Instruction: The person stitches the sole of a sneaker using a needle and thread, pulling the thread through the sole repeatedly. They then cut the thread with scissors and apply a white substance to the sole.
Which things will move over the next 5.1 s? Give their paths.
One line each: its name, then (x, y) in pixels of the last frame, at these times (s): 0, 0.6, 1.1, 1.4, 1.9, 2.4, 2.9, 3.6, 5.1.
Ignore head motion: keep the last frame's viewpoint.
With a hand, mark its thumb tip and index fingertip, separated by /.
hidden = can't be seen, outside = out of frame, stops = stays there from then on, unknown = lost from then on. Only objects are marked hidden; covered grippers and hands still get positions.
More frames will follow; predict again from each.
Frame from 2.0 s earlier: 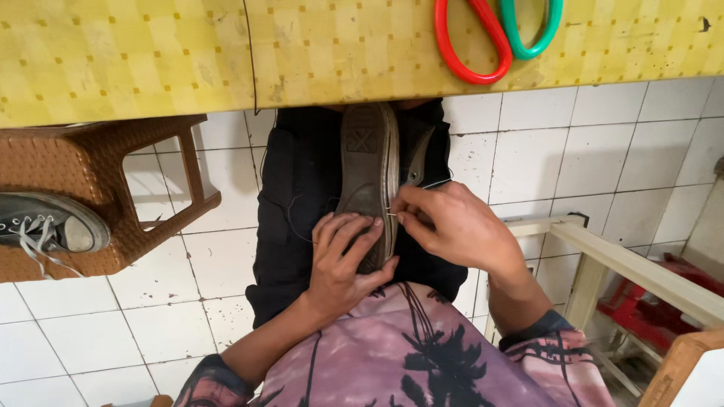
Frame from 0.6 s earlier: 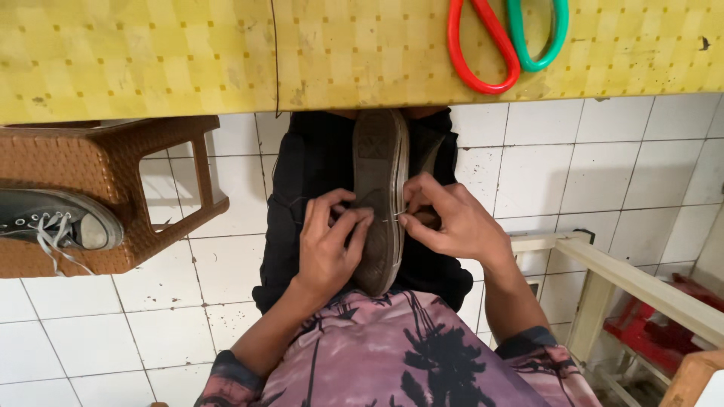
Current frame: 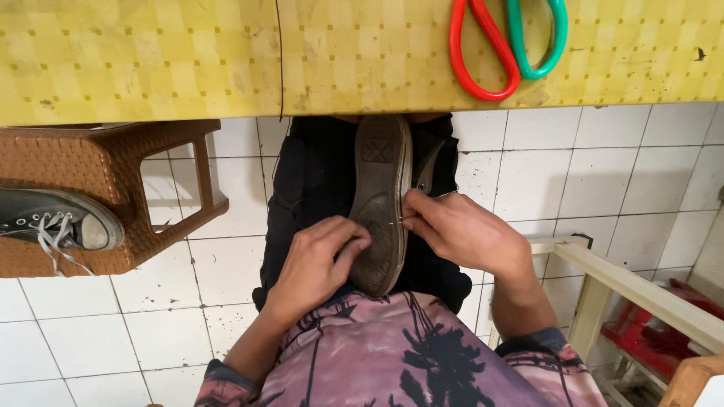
stitching awl needle: (402, 222) (402, 221) (402, 225) (407, 223) (471, 226) hidden hidden hidden hidden
white thread: (441, 202) (441, 202) (441, 202) (441, 202) (441, 202) (441, 202) (441, 202) (440, 201) (404, 227)
thin black thread: (303, 210) (310, 211) (309, 208) (308, 206) (435, 225) (403, 229) (419, 238) (308, 218) (342, 230)
left hand: (367, 240)/(370, 240) (387, 236)/(388, 227) (397, 243)/(385, 231) (406, 243)/(403, 206) (409, 242)/(405, 209) (374, 232)/(386, 216) (366, 231)/(387, 217) (360, 231)/(381, 218) (298, 245)/(289, 271)
right hand: (411, 223)/(412, 222) (409, 226)/(409, 224) (406, 220)/(409, 225) (408, 225)/(431, 237) (468, 226)/(484, 224) (439, 241)/(431, 249) (441, 273)/(431, 225) (520, 197)/(528, 178) (387, 246)/(389, 222)

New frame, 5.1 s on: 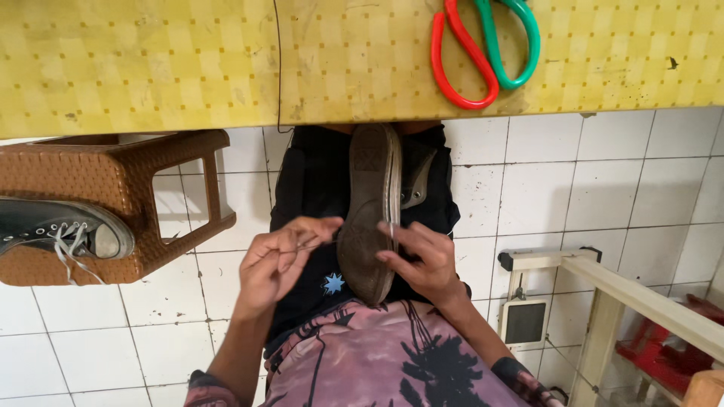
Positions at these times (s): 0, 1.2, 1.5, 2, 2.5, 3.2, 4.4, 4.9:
white thread: (393, 232) (395, 234) (412, 220) (404, 222) (404, 222) (404, 222) hidden hidden
left hand: (291, 249)/(282, 274) (364, 247)/(375, 239) (355, 243)/(353, 247) (397, 280)/(381, 245) (390, 277)/(376, 242) (392, 274)/(381, 244) (391, 275)/(384, 248) (362, 242)/(363, 243)
right hand: (379, 251)/(380, 228) (377, 236)/(397, 245) (413, 233)/(418, 217) (419, 249)/(396, 233) (406, 244)/(388, 236) (405, 242)/(394, 244) (388, 237)/(377, 228) (397, 237)/(396, 236)

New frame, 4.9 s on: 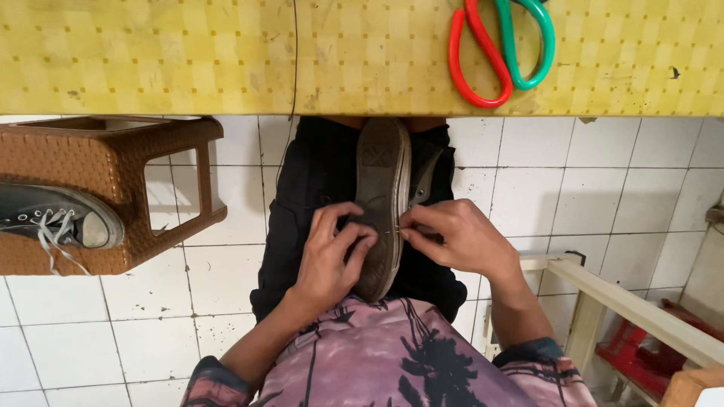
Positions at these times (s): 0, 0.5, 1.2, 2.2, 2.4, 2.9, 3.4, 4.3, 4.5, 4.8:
white thread: hidden hidden hidden (409, 219) (417, 226) (405, 222) (407, 232) (403, 230) (399, 232) (398, 239)
left hand: (370, 235)/(371, 236) (380, 237)/(384, 238) (403, 249)/(403, 214) (371, 244)/(388, 232) (367, 242)/(388, 230) (364, 238)/(386, 223) (361, 237)/(384, 224) (358, 225)/(373, 222) (344, 224)/(357, 225) (262, 203)/(278, 208)
right hand: (406, 231)/(405, 230) (411, 235)/(402, 232) (407, 232)/(413, 236) (429, 232)/(420, 242) (426, 252)/(417, 246) (405, 231)/(404, 225) (416, 230)/(402, 244) (376, 241)/(403, 219) (378, 240)/(409, 243) (381, 240)/(410, 255)

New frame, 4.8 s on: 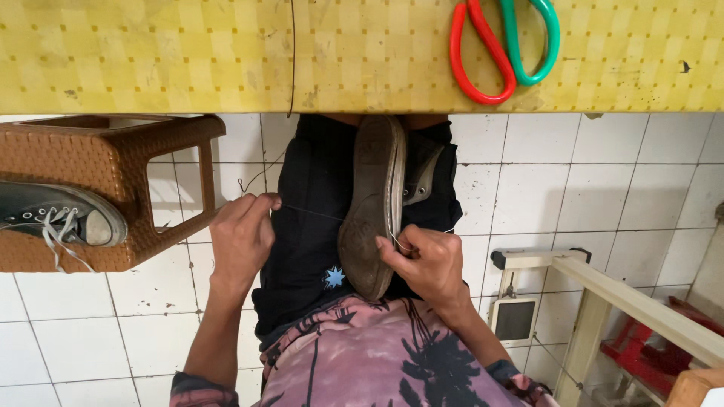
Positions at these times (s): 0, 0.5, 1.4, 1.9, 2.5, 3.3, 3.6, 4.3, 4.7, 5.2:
stitching awl needle: hidden hidden hidden hidden (410, 247) (402, 242) (402, 239) (409, 234) stops
white thread: (397, 240) (405, 225) (444, 230) (409, 240) (423, 230) stops
left hand: (261, 203)/(277, 208) (333, 245)/(336, 265) (375, 247)/(387, 238) (374, 249)/(386, 240) (399, 278)/(388, 250) (394, 272)/(386, 244) (393, 272)/(387, 246) (392, 273)/(388, 250) (393, 273)/(388, 251) (367, 230)/(367, 226)
right hand: (379, 241)/(408, 256) (385, 242)/(400, 223) (385, 236)/(406, 254) (381, 242)/(404, 247) (416, 254)/(404, 245) (413, 245)/(396, 242) (411, 243)/(397, 239) (397, 238)/(381, 233) (393, 238)/(384, 231) (400, 241)/(399, 231)

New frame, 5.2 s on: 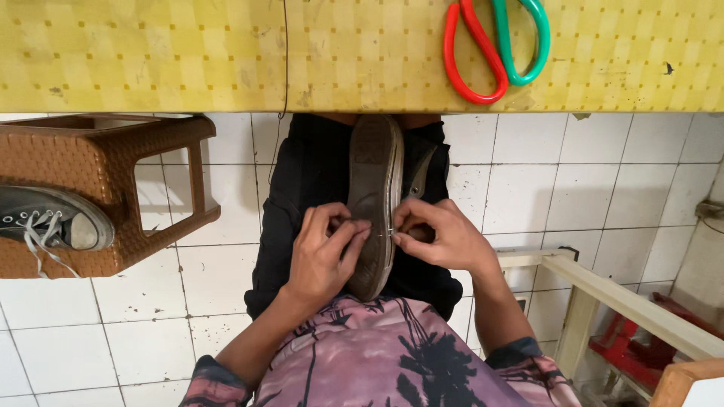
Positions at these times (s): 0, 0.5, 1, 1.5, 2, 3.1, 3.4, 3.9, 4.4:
stitching awl needle: (403, 232) (392, 231) (394, 233) (402, 235) (449, 235) hidden hidden hidden hidden
white thread: (422, 224) (422, 224) (422, 224) (422, 224) (422, 224) (402, 234) (432, 216) (446, 219) (443, 221)
thin black thread: (308, 211) (319, 210) (311, 211) (311, 211) (422, 236) (313, 218) (310, 216) (306, 214) (302, 212)
left hand: (363, 227)/(363, 223) (376, 239)/(377, 237) (395, 263)/(379, 230) (399, 255)/(403, 215) (384, 253)/(383, 216) (359, 243)/(377, 235) (353, 241)/(371, 234) (355, 236)/(371, 234) (248, 205)/(264, 203)
right hand: (396, 238)/(394, 229) (403, 238)/(395, 235) (400, 236)/(400, 242) (405, 238)/(411, 235) (457, 233)/(448, 237) (415, 253)/(400, 238) (529, 200)/(532, 182) (365, 255)/(391, 205) (370, 247)/(405, 265)

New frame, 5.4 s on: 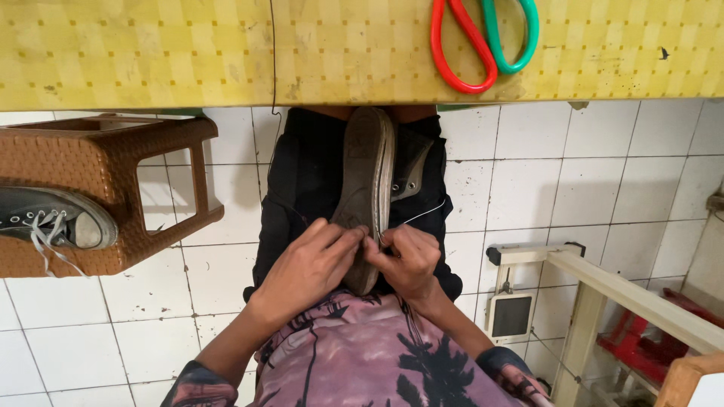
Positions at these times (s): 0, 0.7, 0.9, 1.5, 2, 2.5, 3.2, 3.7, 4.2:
stitching awl needle: hidden hidden hidden (408, 237) (386, 239) (385, 239) (387, 240) (391, 233) (391, 231)
left hand: (356, 243)/(365, 233) (350, 245)/(363, 237) (356, 244)/(364, 232) (393, 276)/(373, 244) (379, 270)/(365, 241) (378, 269)/(365, 242) (382, 268)/(372, 246) stops
right hand: (364, 236)/(385, 246) (366, 234)/(384, 240) (369, 240)/(391, 238) (412, 246)/(400, 232) (395, 246)/(381, 239) (394, 244)/(381, 238) (394, 242)/(383, 241) (388, 239)/(365, 231) (378, 236)/(364, 227)

